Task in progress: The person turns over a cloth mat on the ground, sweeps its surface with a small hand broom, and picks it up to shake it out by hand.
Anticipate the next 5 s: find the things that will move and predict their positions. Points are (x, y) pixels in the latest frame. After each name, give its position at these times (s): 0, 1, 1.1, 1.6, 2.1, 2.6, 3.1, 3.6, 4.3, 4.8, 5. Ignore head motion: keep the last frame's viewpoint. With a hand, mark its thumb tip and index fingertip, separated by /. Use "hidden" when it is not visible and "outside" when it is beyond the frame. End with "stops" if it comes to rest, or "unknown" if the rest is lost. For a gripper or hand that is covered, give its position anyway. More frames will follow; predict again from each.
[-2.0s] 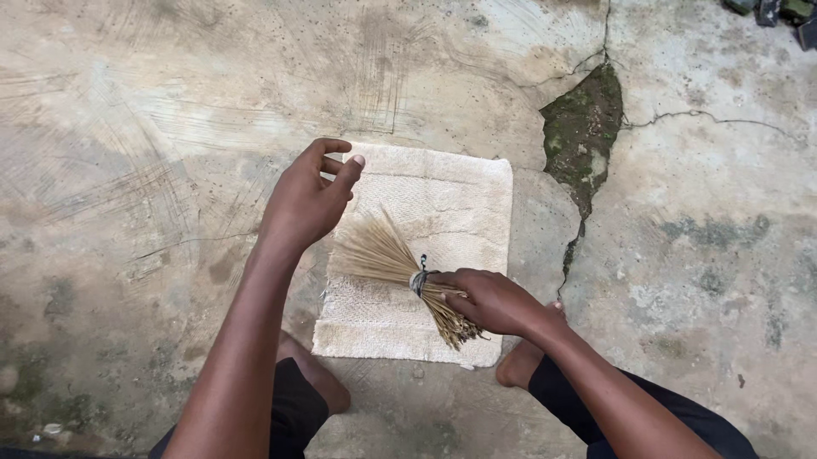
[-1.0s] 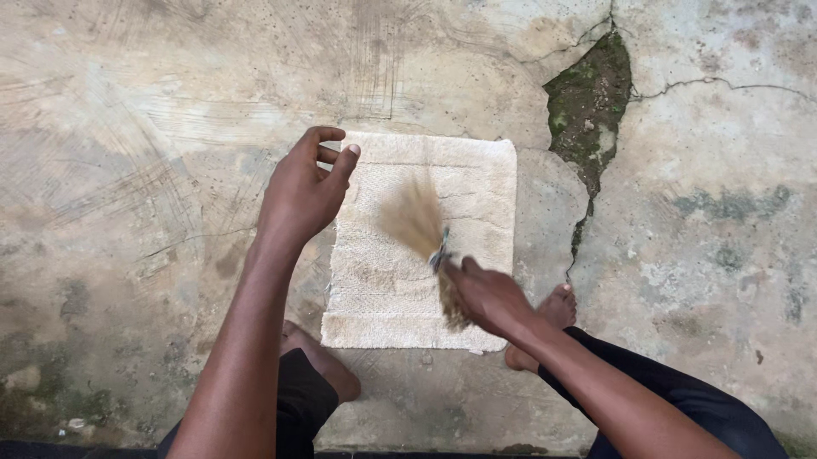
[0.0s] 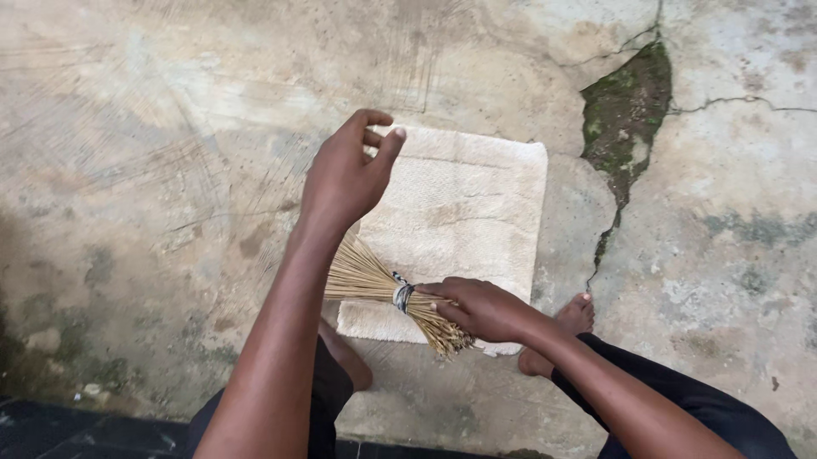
small straw hand broom: (398, 295) (480, 198) (511, 192) (399, 246) (403, 223) (444, 179) (370, 238) (516, 207) (570, 197) (558, 185) (533, 183)
left hand: (401, 135)/(385, 122) (405, 139)/(388, 128) (407, 143)/(390, 132) (406, 144)/(391, 135) (401, 135)/(386, 123) (393, 130)/(379, 119) (401, 131)/(388, 120) (403, 137)/(388, 128) (403, 141)/(388, 131) (415, 149)/(398, 135) (415, 151)/(398, 138)
right hand: (439, 308)/(422, 291) (499, 216)/(499, 243) (515, 212)/(516, 203) (427, 256)/(417, 246) (415, 245)/(409, 248) (447, 208)/(448, 198) (406, 257)/(395, 237) (536, 238)/(528, 216) (590, 219)/(586, 203) (584, 221)/(579, 202) (558, 214)/(548, 190)

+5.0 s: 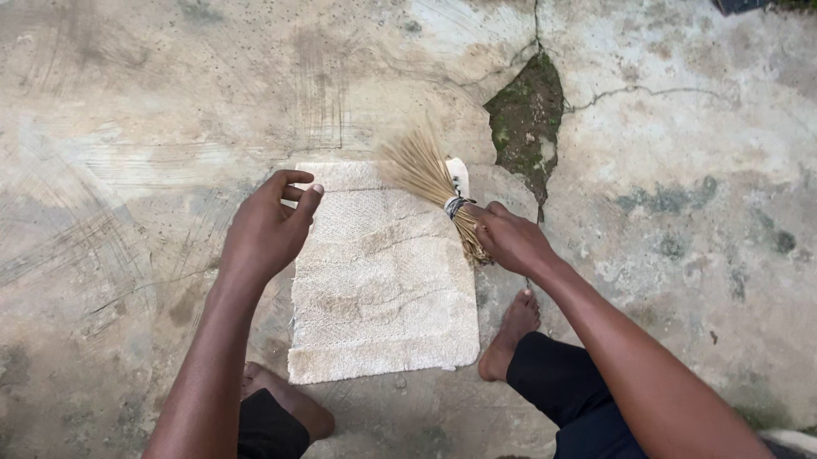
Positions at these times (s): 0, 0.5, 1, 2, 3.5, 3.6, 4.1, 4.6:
small straw hand broom: (451, 201) (502, 201) (505, 232) (564, 276) (486, 309) (494, 325) (502, 315) (527, 327)
left hand: (317, 191)/(304, 180) (320, 188)/(309, 179) (325, 191)/(313, 182) (327, 217)/(312, 202) (347, 307)/(341, 283) (338, 313)/(337, 288) (342, 312)/(337, 287) (341, 307)/(332, 285)
right hand: (477, 226)/(466, 205) (527, 227)/(520, 214) (531, 244)/(520, 235) (598, 291)/(582, 279) (522, 338)/(506, 313) (529, 336)/(511, 327) (537, 339)/(523, 317) (568, 354)/(549, 330)

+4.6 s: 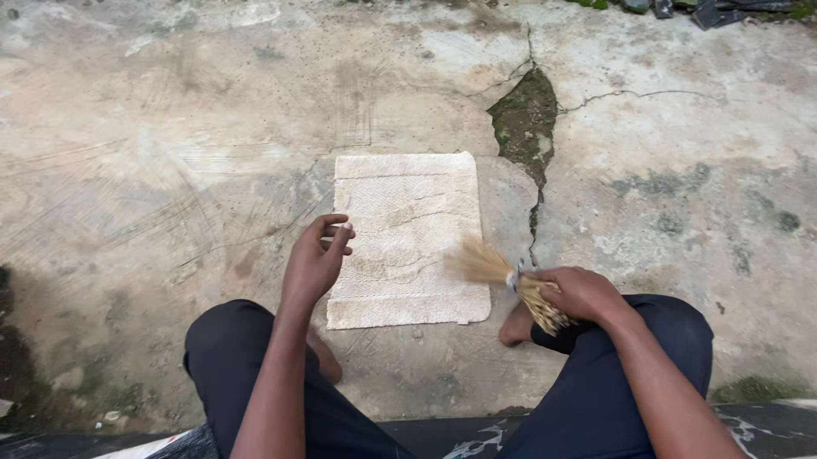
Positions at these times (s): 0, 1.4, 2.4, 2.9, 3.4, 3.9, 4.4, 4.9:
small straw hand broom: (509, 278) (432, 253) (420, 312) (414, 323) (406, 324) (382, 268) (377, 282) (399, 304)
left hand: (348, 227)/(344, 220) (336, 235)/(332, 226) (327, 235)/(324, 224) stops
right hand: (543, 296)/(529, 281) (450, 277)/(448, 262) (443, 306)/(434, 303) (435, 315)/(426, 312) (424, 317)/(414, 308) (399, 285)/(392, 270) (400, 289)/(392, 280) (429, 306)/(418, 297)

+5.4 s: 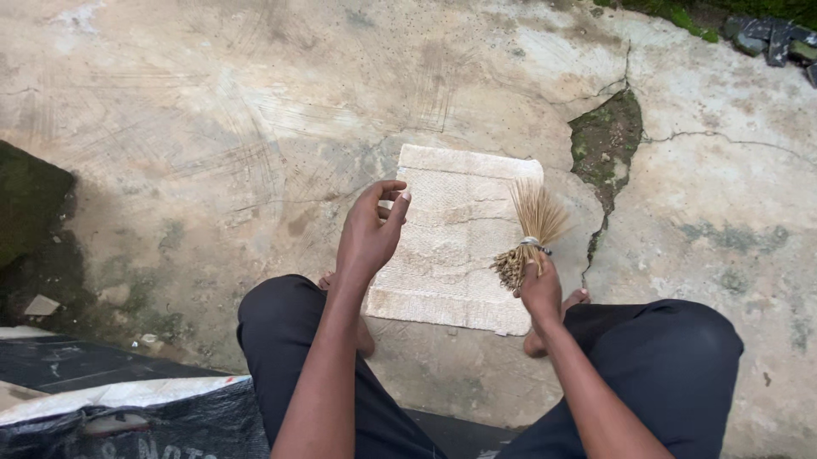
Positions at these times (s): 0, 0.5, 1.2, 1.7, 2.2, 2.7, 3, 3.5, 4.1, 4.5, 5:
small straw hand broom: (530, 241) (365, 274) (460, 239) (464, 208) (373, 257) (494, 196) (429, 205) (465, 167) (392, 204) (528, 204) (505, 192)
left hand: (407, 196)/(401, 185) (395, 188)/(392, 177) (391, 169)/(386, 162) (394, 129)/(389, 124) (391, 124)/(385, 121) (381, 119)/(375, 117) (382, 115)/(379, 115) (384, 112)/(379, 110) (390, 117)/(385, 115) (391, 117)/(386, 116) (400, 128)/(395, 125)
right hand: (528, 256)/(530, 249) (393, 291)/(387, 277) (465, 257)/(461, 261) (482, 237)/(483, 227) (399, 271)/(399, 260) (495, 217)/(499, 207) (443, 216)/(435, 220) (474, 198)/(477, 186) (410, 198)/(399, 193) (539, 223)/(541, 208) (534, 213)/(532, 199)

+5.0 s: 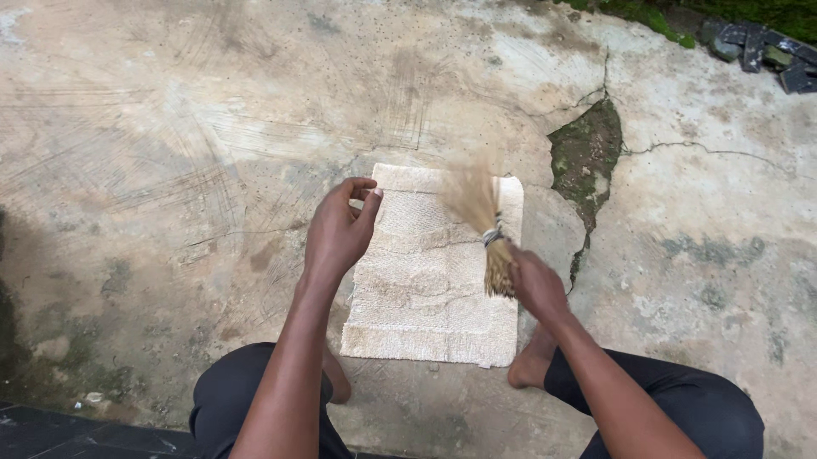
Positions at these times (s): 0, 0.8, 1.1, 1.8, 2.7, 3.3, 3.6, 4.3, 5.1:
small straw hand broom: (490, 233) (520, 267) (471, 288) (506, 304) (598, 299) (560, 321) (551, 305) (582, 299) (547, 320)
left hand: (379, 191)/(372, 183) (400, 233)/(389, 221) (401, 261)/(392, 245) (411, 269)/(403, 252) (430, 258)/(424, 242) (434, 260)/(424, 245) (434, 262)/(424, 246) (440, 278)/(431, 258) (433, 274)/(424, 257)
right hand: (521, 257)/(518, 241) (545, 294)/(537, 268) (505, 312)/(490, 292) (545, 322)/(528, 301) (601, 320)/(601, 310) (589, 331)/(582, 323) (590, 329)/(582, 310) (619, 328)/(610, 308) (593, 334)/(582, 317)

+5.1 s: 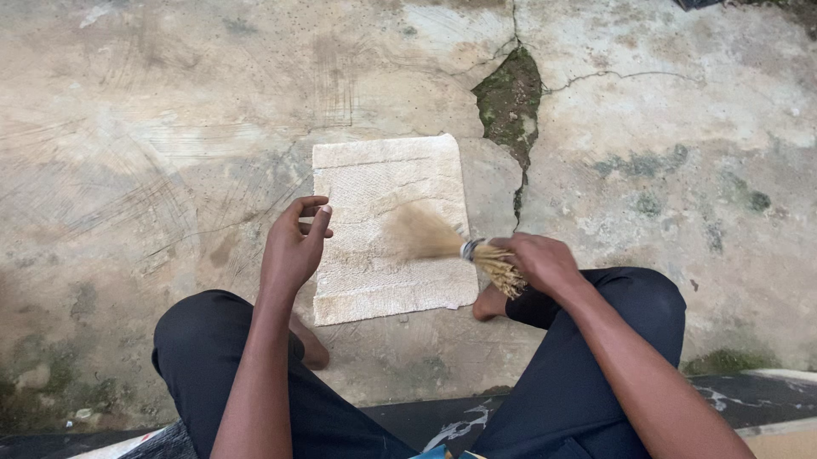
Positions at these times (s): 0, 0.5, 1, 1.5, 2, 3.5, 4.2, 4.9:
small straw hand broom: (466, 250) (525, 202) (436, 283) (405, 215) (384, 267) (313, 240) (531, 119) (536, 147)
left hand: (329, 211)/(325, 201) (326, 212)/(323, 204) (324, 212)/(320, 204) (313, 215)/(311, 206) (288, 201)/(286, 193) (275, 157)/(274, 151) (281, 166)/(274, 156) (311, 180)/(304, 170)
right hand: (505, 252)/(495, 241) (552, 228)/(545, 211) (464, 281)/(458, 267) (432, 237)/(431, 219) (420, 262)/(410, 256) (349, 235)/(335, 227) (563, 155)/(565, 140) (569, 173)/(565, 155)

